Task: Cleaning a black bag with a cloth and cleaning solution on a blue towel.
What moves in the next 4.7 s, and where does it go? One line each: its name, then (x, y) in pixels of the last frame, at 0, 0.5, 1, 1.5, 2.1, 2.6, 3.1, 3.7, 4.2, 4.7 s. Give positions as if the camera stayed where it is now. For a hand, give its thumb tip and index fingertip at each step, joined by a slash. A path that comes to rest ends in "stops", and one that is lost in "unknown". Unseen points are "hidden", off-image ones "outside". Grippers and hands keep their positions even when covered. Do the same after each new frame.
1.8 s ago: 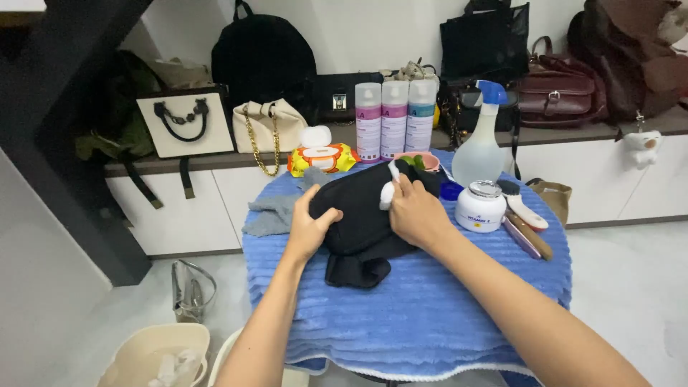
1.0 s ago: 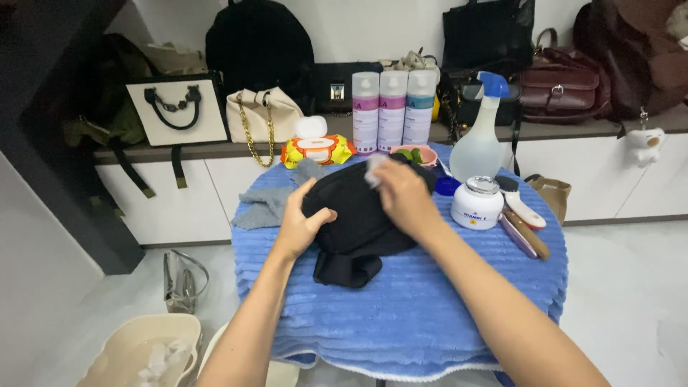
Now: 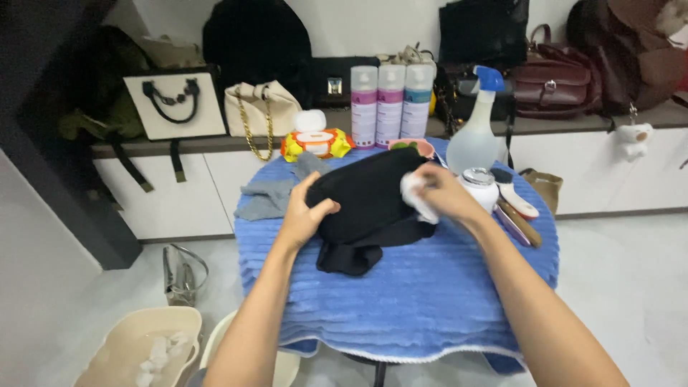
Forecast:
white wipe: (416, 196) (412, 160) (420, 223) (345, 220) (346, 227) (390, 199) (354, 198) (366, 233) (394, 205) (393, 203)
left hand: (337, 207)/(330, 194) (333, 208)/(323, 183) (338, 205)/(331, 198) (332, 198)/(322, 179) (332, 196)/(327, 191) (341, 196)/(320, 172) (338, 203)/(323, 177) (313, 181)/(316, 176) (317, 180)/(328, 191) (326, 198)/(309, 218)
right hand: (416, 192)/(411, 182) (421, 165)/(418, 151) (421, 205)/(428, 193) (347, 230)/(345, 222) (347, 237)/(345, 231) (404, 184)/(406, 179) (359, 202)/(352, 196) (365, 226)/(357, 227) (403, 188)/(397, 204) (404, 187)/(398, 203)

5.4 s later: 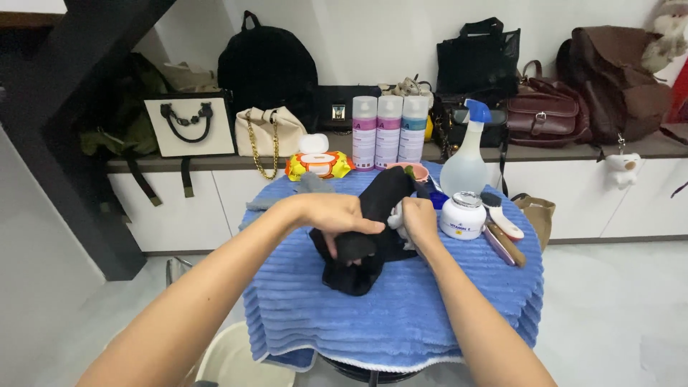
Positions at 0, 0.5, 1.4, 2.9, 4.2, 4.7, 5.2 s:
black waist bag: (374, 213) (348, 191) (310, 198) (305, 196) (316, 194) (307, 204) (305, 201)
white wipe: (398, 220) (409, 190) (366, 231) (358, 205) (374, 238) (380, 206) (382, 236)
left hand: (386, 231)/(365, 258) (335, 192)/(357, 216) (328, 209)/(361, 209) (327, 191)/(364, 204) (354, 203)/(359, 223) (386, 227)/(363, 242) (353, 244)/(354, 188)
right hand: (405, 204)/(399, 216) (427, 182)/(424, 170) (362, 231)/(367, 225) (358, 206)/(359, 206) (368, 192)/(367, 214) (359, 208)/(365, 200) (371, 211)/(374, 194)

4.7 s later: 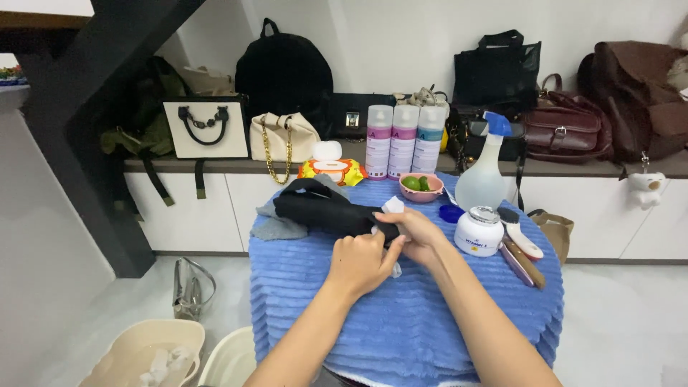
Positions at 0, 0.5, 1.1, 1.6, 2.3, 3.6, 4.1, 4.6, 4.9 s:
black waist bag: (320, 211) (318, 207) (331, 208) (333, 201) (325, 207) (354, 207) (360, 210) (343, 193) (336, 200)
white wipe: (393, 215) (394, 245) (391, 249) (396, 243) (440, 226) (402, 218) (402, 198) (417, 234) (406, 266)
left hand: (400, 237)/(376, 252) (366, 253)/(368, 197) (356, 239)/(377, 220) (346, 225)/(368, 200) (334, 231)/(358, 208) (360, 241)/(375, 230) (364, 248)/(382, 238) (349, 232)/(372, 220) (336, 227)/(358, 209)
right hand: (372, 216)/(377, 209) (384, 220)/(387, 203) (378, 219)/(384, 195) (382, 208)/(384, 178) (443, 201)/(434, 193) (399, 237)/(393, 226) (403, 197)/(407, 197) (417, 225)/(411, 228) (392, 272)/(407, 271)

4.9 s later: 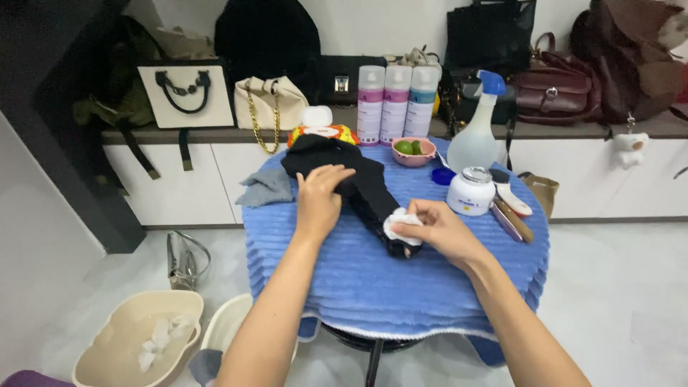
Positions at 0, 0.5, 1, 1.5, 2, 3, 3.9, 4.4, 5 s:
black waist bag: (331, 163) (346, 151) (403, 200) (402, 218) (401, 224) (392, 210) (407, 221) (400, 209) (368, 224)
white wipe: (402, 225) (432, 207) (453, 81) (401, 114) (394, 187) (428, 238) (442, 169) (446, 194) (451, 203)
left hand: (331, 192)/(353, 173) (321, 175)/(328, 144) (371, 150)/(357, 110) (405, 133)/(405, 142) (366, 130)/(389, 125) (359, 105)/(372, 96) (392, 142)/(403, 138) (346, 134)/(352, 141) (339, 185)/(319, 199)
right hand: (389, 232)/(403, 230) (426, 207)/(440, 211) (445, 77)/(460, 89) (396, 107)/(411, 118) (387, 203)/(388, 195) (411, 243)/(400, 239) (424, 141)/(417, 151) (428, 167)/(426, 172) (425, 176)/(416, 174)

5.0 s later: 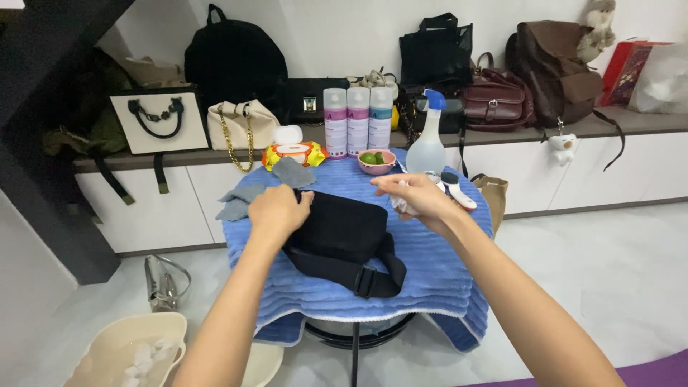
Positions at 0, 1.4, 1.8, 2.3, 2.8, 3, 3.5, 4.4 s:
black waist bag: (335, 226) (332, 223) (332, 223) (332, 223) (332, 223) (332, 223) (343, 210) (331, 214)
white wipe: (401, 201) (393, 223) (395, 219) (398, 215) (399, 206) (396, 209) (400, 193) (368, 249)
left hand: (308, 194)/(292, 208) (337, 347)/(341, 341) (359, 334)/(360, 330) (343, 346)/(342, 345) (317, 318)/(326, 322) (292, 266)/(294, 236) (341, 213)/(336, 212) (357, 275)/(361, 254)
right hand: (378, 180)/(372, 180) (384, 199)/(379, 203) (387, 197)/(381, 202) (400, 209)/(391, 195) (388, 211)/(408, 199) (387, 211)/(396, 202) (393, 199)/(396, 187) (378, 260)/(369, 255)

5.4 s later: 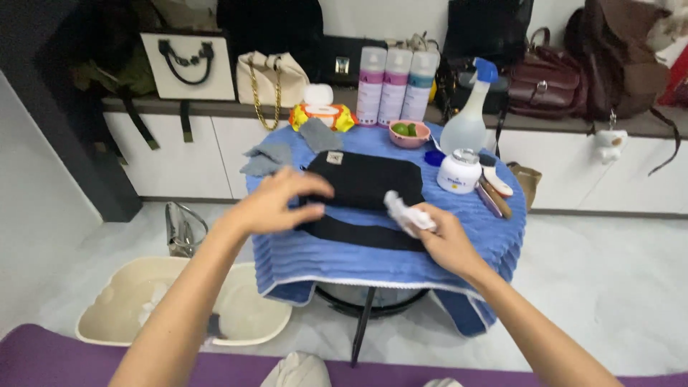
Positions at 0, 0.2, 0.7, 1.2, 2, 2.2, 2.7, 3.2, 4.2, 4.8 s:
white wipe: (407, 215) (416, 194) (357, 200) (401, 211) (334, 218) (394, 219) (417, 196) (418, 226) (418, 195) (398, 213)
left hand: (323, 209)/(331, 195) (323, 211)/(309, 211) (338, 193)/(337, 201) (331, 195)/(332, 214) (324, 198)/(331, 212) (329, 207)/(333, 217) (338, 238)/(342, 228) (326, 248)/(335, 200) (323, 230)/(332, 203) (391, 232)/(382, 228)
right hand: (411, 228)/(405, 218) (425, 200)/(419, 190) (369, 202)/(367, 192) (422, 223)/(417, 219) (342, 230)/(337, 234) (415, 231)/(407, 228) (432, 199)/(423, 186) (432, 235)/(434, 241) (422, 213)/(424, 227) (394, 232)/(387, 202)

